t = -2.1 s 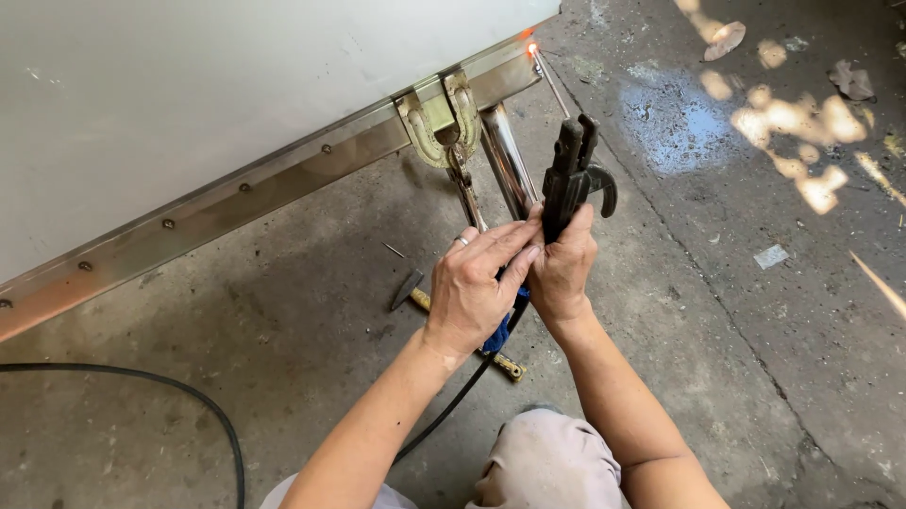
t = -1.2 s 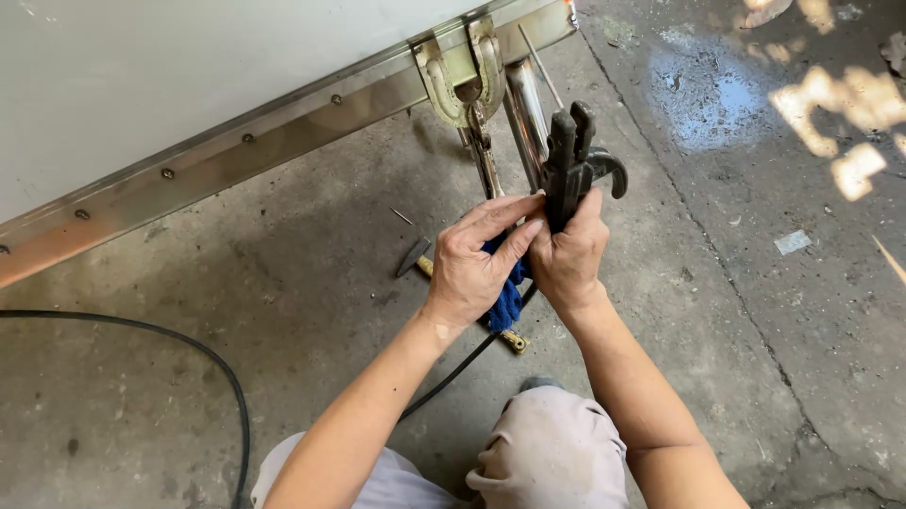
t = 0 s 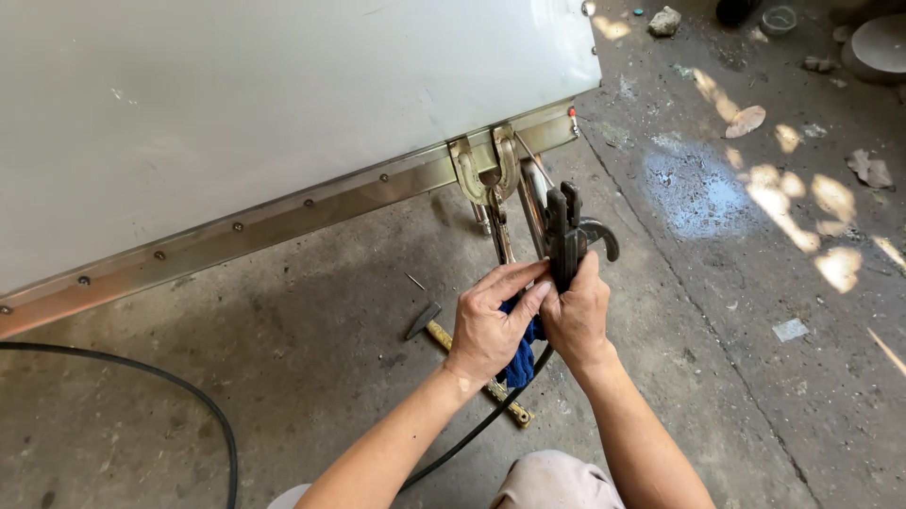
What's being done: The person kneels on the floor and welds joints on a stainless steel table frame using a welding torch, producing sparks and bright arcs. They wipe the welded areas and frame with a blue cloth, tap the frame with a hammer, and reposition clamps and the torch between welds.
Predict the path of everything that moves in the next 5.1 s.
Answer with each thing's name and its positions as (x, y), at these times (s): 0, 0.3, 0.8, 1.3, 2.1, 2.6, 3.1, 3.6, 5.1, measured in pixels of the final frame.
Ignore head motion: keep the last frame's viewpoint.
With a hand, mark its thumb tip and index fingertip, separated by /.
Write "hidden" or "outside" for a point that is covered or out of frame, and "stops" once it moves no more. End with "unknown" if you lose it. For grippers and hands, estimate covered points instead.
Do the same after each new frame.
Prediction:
black welding electrode holder with cable: (563, 238) (591, 236) (643, 234) (578, 239) (571, 238) (571, 242) (569, 241) (620, 242) (602, 238)
blue cloth: (520, 353) (519, 346) (520, 328) (523, 350) (526, 352) (525, 354) (524, 352) (532, 346) (532, 346)
left hand: (543, 285)/(543, 262) (544, 283)/(540, 261) (531, 272)/(524, 262) (553, 287)/(547, 260) (549, 283)/(547, 255) (549, 286)/(548, 259) (550, 285)/(548, 259) (555, 288)/(544, 258) (553, 287)/(546, 265)
right hand: (548, 268)/(566, 261) (568, 256)/(568, 258) (604, 252)/(608, 255) (555, 259)/(573, 255) (550, 257)/(568, 254) (550, 262)/(567, 256) (549, 265)/(568, 257) (581, 262)/(586, 252) (564, 264)/(566, 259)

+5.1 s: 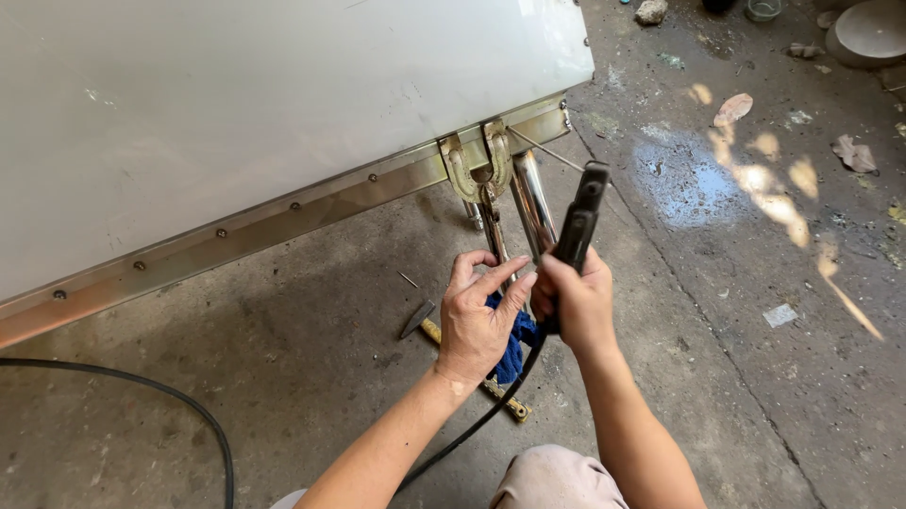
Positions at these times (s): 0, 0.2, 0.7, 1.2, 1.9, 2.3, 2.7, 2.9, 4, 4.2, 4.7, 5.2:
black welding electrode holder with cable: (578, 230) (578, 231) (597, 223) (597, 222) (607, 220) (600, 219) (575, 236) (560, 240) (558, 244) (542, 236) (513, 239) (510, 234)
left hand: (532, 282)/(523, 261) (527, 278)/(517, 260) (539, 290)/(520, 263) (539, 288)/(521, 266) (537, 287)/(519, 265) (537, 290)/(520, 267) (545, 296)/(518, 267) (542, 292)/(524, 268) (539, 293)/(519, 269) (533, 287)/(512, 266) (513, 277)/(498, 258) (509, 271)/(499, 256)
right hand: (542, 258)/(543, 253) (557, 255)/(566, 259) (571, 242)/(586, 237) (571, 241)/(582, 237) (574, 243)/(588, 240) (570, 242)/(582, 240) (552, 253)/(568, 244) (539, 258)/(557, 253) (535, 263)/(549, 251) (521, 267)/(542, 247) (515, 263)/(540, 248) (509, 260)/(536, 242)

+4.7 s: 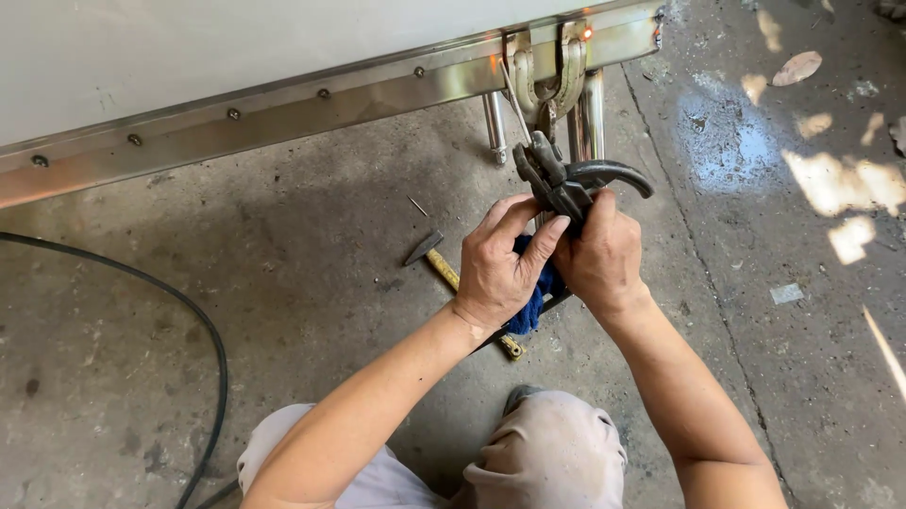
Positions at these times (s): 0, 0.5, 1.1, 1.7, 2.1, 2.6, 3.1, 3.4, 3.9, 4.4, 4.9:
black welding electrode holder with cable: (559, 184) (558, 177) (558, 181) (748, 229) (762, 266) (727, 222) (738, 180) (819, 131) (755, 102) (700, 78) (597, 121)
blue cloth: (534, 297) (535, 296) (538, 291) (484, 242) (506, 63) (645, 70) (662, 100) (652, 90) (676, 96) (672, 79) (701, 61)
left hand: (563, 223)/(548, 200) (559, 216)/(548, 198) (560, 214)/(546, 199) (427, 185)/(467, 211) (514, 146)/(555, 105) (613, 117)/(660, 89) (635, 122)/(663, 77) (625, 123)/(655, 76) (658, 118)/(674, 80) (656, 66)/(682, 28) (695, 53)/(716, 13)
right hand: (555, 211)/(587, 198) (551, 207)/(584, 191) (556, 212)/(586, 196) (683, 235)/(697, 241) (704, 263)/(709, 270) (707, 227)/(711, 228) (732, 185)/(730, 186) (818, 136)/(810, 151) (789, 44)/(779, 60) (711, 65)/(695, 76) (604, 119)/(597, 134)

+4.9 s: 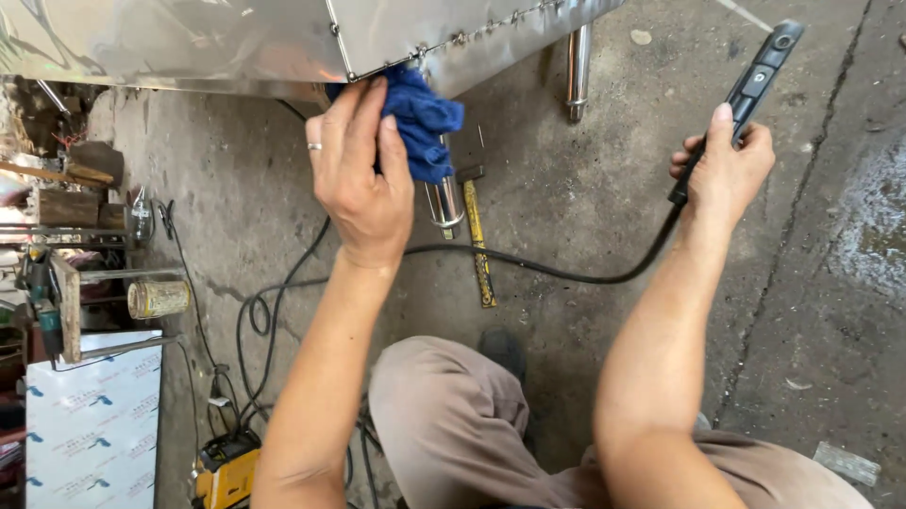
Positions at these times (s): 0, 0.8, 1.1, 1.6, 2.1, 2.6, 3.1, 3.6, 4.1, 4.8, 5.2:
black welding electrode holder with cable: (742, 102) (724, 170) (733, 213) (733, 213) (733, 213) (733, 213) (733, 213) (733, 213) (733, 213) (733, 213) (734, 180)
blue cloth: (416, 120) (417, 141) (435, 158) (394, 173) (386, 162) (373, 156) (377, 148) (375, 148) (380, 144) (387, 139) (423, 132)
yellow-handled hammer: (476, 233) (476, 233) (458, 300) (510, 266) (600, 208) (476, 234) (487, 257) (493, 189) (498, 190) (602, 206) (579, 249)
left hand: (385, 115)/(376, 82) (386, 123)/(368, 107) (416, 148)/(397, 127) (366, 153)/(348, 142) (341, 146)/(323, 137) (337, 136)/(324, 135) (346, 131)/(329, 127) (346, 132)/(328, 129) (348, 130)/(332, 124) (355, 126)/(340, 111) (397, 110)/(383, 111)
right hand: (726, 105)/(721, 125) (702, 190)/(722, 189) (494, 216)/(495, 212) (485, 211)/(483, 194) (605, 210)/(618, 197) (486, 229)/(493, 209) (496, 247)/(512, 234) (492, 223)/(503, 216) (492, 216)/(498, 224) (588, 216)/(604, 223) (701, 219)/(738, 213)

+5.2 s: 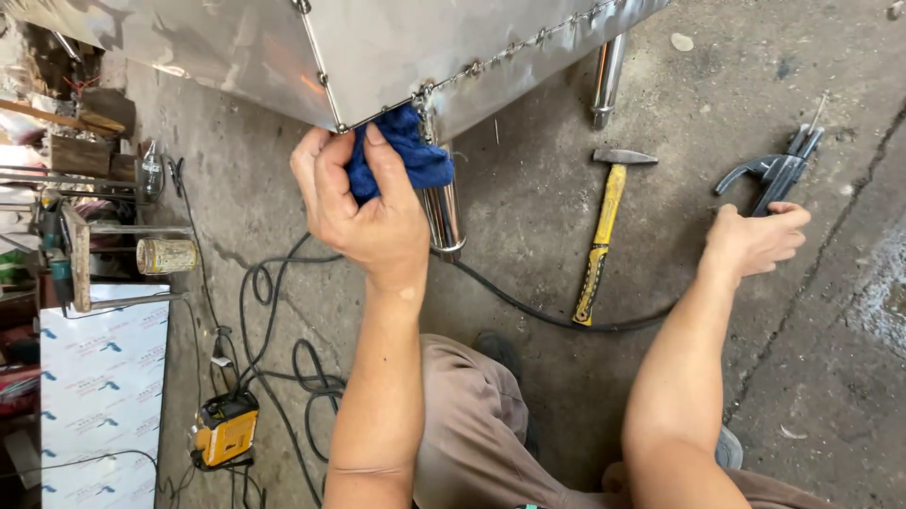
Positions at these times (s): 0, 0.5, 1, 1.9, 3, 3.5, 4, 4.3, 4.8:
black welding electrode holder with cable: (783, 178) (746, 175) (568, 278) (509, 276) (507, 281) (508, 303) (514, 284) (510, 294) (510, 282)
blue cloth: (403, 156) (408, 165) (472, 305) (458, 329) stops
left hand: (372, 132)/(354, 134) (381, 139)/(364, 143) (502, 312)/(461, 236) (496, 302)/(419, 207) (496, 305)/(422, 214) (504, 310)/(427, 217) (498, 310)/(427, 212) stops
right hand: (738, 217)/(783, 214) (725, 181)/(711, 182) (520, 283)/(542, 259) (485, 284)/(503, 261) (483, 290)/(498, 265) (474, 290)/(503, 247) (488, 291)/(503, 268) (478, 293)/(504, 252) (482, 288)/(500, 266)

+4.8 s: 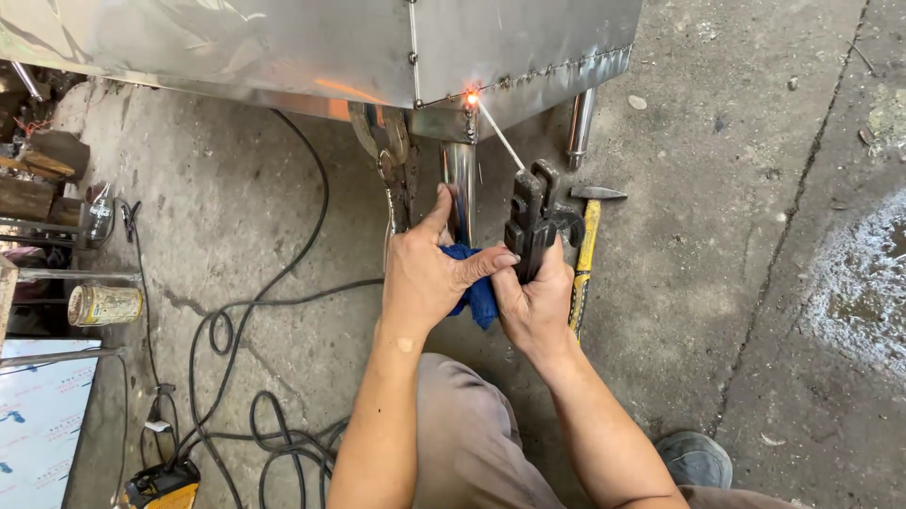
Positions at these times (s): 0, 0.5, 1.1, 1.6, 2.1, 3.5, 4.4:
left hand: (515, 258)/(441, 186) (520, 258)/(447, 183) (513, 258)/(439, 192) (514, 260)/(471, 218) (521, 261)/(447, 190) (536, 258)/(458, 196) (529, 256)/(456, 195)

